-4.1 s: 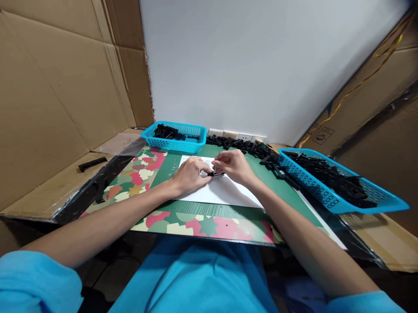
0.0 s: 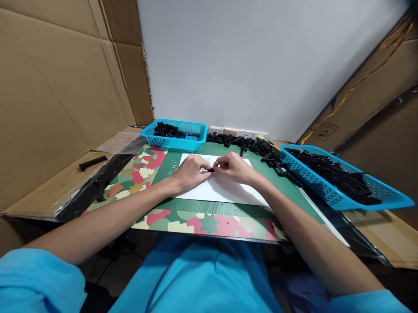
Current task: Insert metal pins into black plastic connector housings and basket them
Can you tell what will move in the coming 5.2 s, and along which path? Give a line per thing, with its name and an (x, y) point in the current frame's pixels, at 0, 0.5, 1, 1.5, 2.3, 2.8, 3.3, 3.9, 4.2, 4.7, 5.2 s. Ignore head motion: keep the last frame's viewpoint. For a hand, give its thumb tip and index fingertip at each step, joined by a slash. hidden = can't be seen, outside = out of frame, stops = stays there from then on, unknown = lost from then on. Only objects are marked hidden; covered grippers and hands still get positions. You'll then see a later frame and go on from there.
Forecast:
black plastic connector housing: (212, 170) (211, 169) (211, 169) (215, 169) (212, 169) (211, 168) (217, 162) (245, 150) hidden hidden hidden
left hand: (211, 172)/(213, 172) (211, 171)/(213, 172) (210, 172)/(213, 172) (212, 172)/(213, 172) (212, 171)/(211, 174) (211, 170)/(212, 172) (213, 165)/(213, 161) (210, 159)/(214, 156) (203, 151)/(207, 150) (179, 125)/(177, 125) (187, 139)/(183, 134)
right hand: (217, 168)/(217, 172) (216, 169)/(217, 173) (217, 170)/(219, 174) (220, 155)/(218, 158) (209, 158)/(215, 162) (213, 160)/(214, 163) (232, 142)/(227, 146) (256, 149)/(256, 150) unknown

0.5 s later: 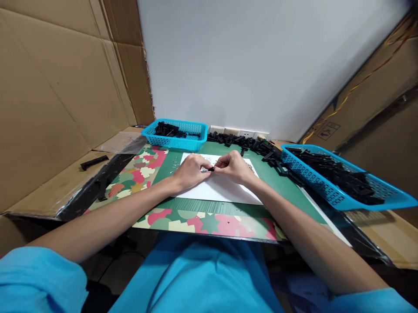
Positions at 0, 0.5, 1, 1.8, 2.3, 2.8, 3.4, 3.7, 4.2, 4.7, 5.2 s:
black plastic connector housing: (212, 169) (211, 169) (216, 168) (213, 168) (212, 167) (218, 161) (246, 149) hidden hidden hidden hidden
left hand: (212, 171)/(214, 172) (211, 171)/(214, 171) (212, 171)/(214, 171) (212, 170)/(211, 174) (211, 169)/(213, 171) (213, 164)/(214, 160) (210, 158)/(214, 155) (204, 151)/(207, 150) (180, 125)/(178, 125) (187, 139)/(184, 133) (177, 121)/(178, 119)
right hand: (217, 169)/(218, 172) (218, 169)/(219, 174) (221, 155)/(219, 157) (210, 158)/(216, 162) (213, 159)/(215, 162) (233, 142)/(228, 145) (257, 149)/(257, 149) unknown

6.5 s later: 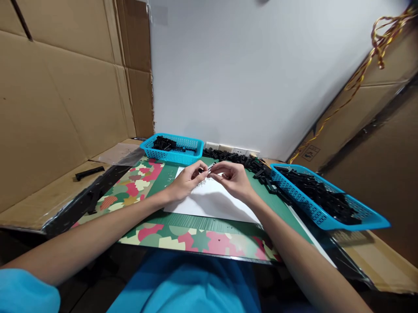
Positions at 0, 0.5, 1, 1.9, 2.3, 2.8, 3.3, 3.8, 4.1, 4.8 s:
black plastic connector housing: (210, 169) (207, 174) (207, 172) (208, 163) (207, 165) (208, 167) (211, 168) (209, 176) (207, 179) (205, 184)
left hand: (210, 172)/(209, 174) (210, 171)/(208, 175) (210, 171)/(207, 174) (211, 175)/(213, 166) (213, 178)/(212, 167) (212, 179)/(212, 170) (209, 176)/(212, 177) (209, 174)/(211, 175) (208, 182)/(207, 178) (204, 187)/(206, 185)
right hand: (210, 174)/(211, 172) (213, 173)/(211, 175) (214, 173)/(210, 171) (214, 171)/(212, 170) (213, 172)/(210, 173) (212, 175)/(208, 174) (210, 178)/(208, 175) (215, 175)/(211, 177) (214, 178)/(211, 180) (210, 183)/(208, 186)

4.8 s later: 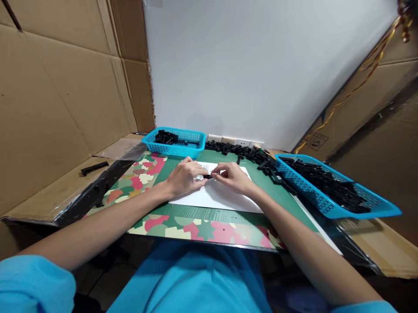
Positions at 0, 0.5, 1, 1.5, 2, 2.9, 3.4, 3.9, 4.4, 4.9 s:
black plastic connector housing: (208, 177) (208, 176) (208, 176) (205, 165) (208, 165) (211, 174) (210, 176) (212, 167) (211, 158) (212, 160)
left hand: (208, 179)/(209, 177) (208, 178)/(210, 176) (208, 178)/(210, 176) (207, 168)/(206, 166) (209, 169)/(209, 166) (211, 171)/(214, 171) (213, 167)/(214, 171) (208, 164)/(212, 161) (208, 167)/(208, 165) (205, 167)/(207, 167)
right hand: (214, 175)/(211, 178) (215, 173)/(211, 173) (214, 174)/(211, 175) (215, 166)/(214, 164) (215, 166)/(214, 167) (215, 167)/(214, 154) (214, 165)/(212, 160) (217, 163)/(218, 167) (220, 166)/(216, 168) (217, 171)/(211, 171)

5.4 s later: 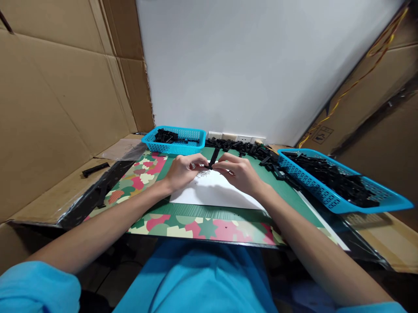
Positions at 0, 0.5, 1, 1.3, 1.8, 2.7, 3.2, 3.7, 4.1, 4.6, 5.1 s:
black plastic connector housing: (214, 158) (214, 163) (210, 172) (211, 174) (215, 175) (210, 176) (209, 176) (209, 176) (218, 170) (213, 162) (215, 163)
left hand: (206, 167)/(208, 165) (214, 168)/(210, 163) (211, 174)/(211, 172) (212, 177)/(212, 172) (212, 177)/(212, 175) (211, 179)/(211, 178) (211, 179)/(211, 180) (211, 179)/(209, 183) (213, 175)/(214, 170) (207, 165)/(208, 161) (209, 168)/(213, 162)
right hand: (218, 168)/(211, 169) (223, 162)/(216, 166) (218, 171)/(214, 174) (217, 173)/(213, 176) (221, 167)/(214, 170) (210, 163)/(214, 166) (212, 164)/(215, 167) (212, 165)/(215, 169) (231, 145)/(229, 148) (233, 151)/(228, 155) (225, 160)/(222, 167)

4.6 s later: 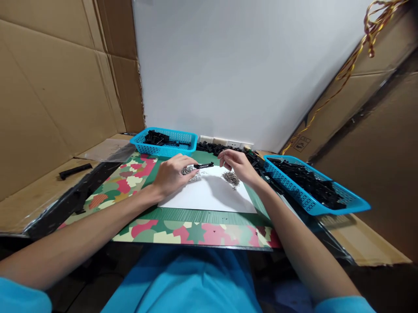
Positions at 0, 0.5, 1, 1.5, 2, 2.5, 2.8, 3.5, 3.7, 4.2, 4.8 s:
left hand: (198, 169)/(198, 165) (200, 172)/(203, 166) (199, 167)/(201, 163) (197, 166)/(199, 165) (201, 169)/(202, 168) (206, 170)/(206, 171) stops
right hand: (223, 156)/(219, 159) (215, 164)/(212, 171) (217, 166)/(213, 169) (222, 174)/(221, 175) (218, 172)/(217, 175) (207, 167)/(207, 170) stops

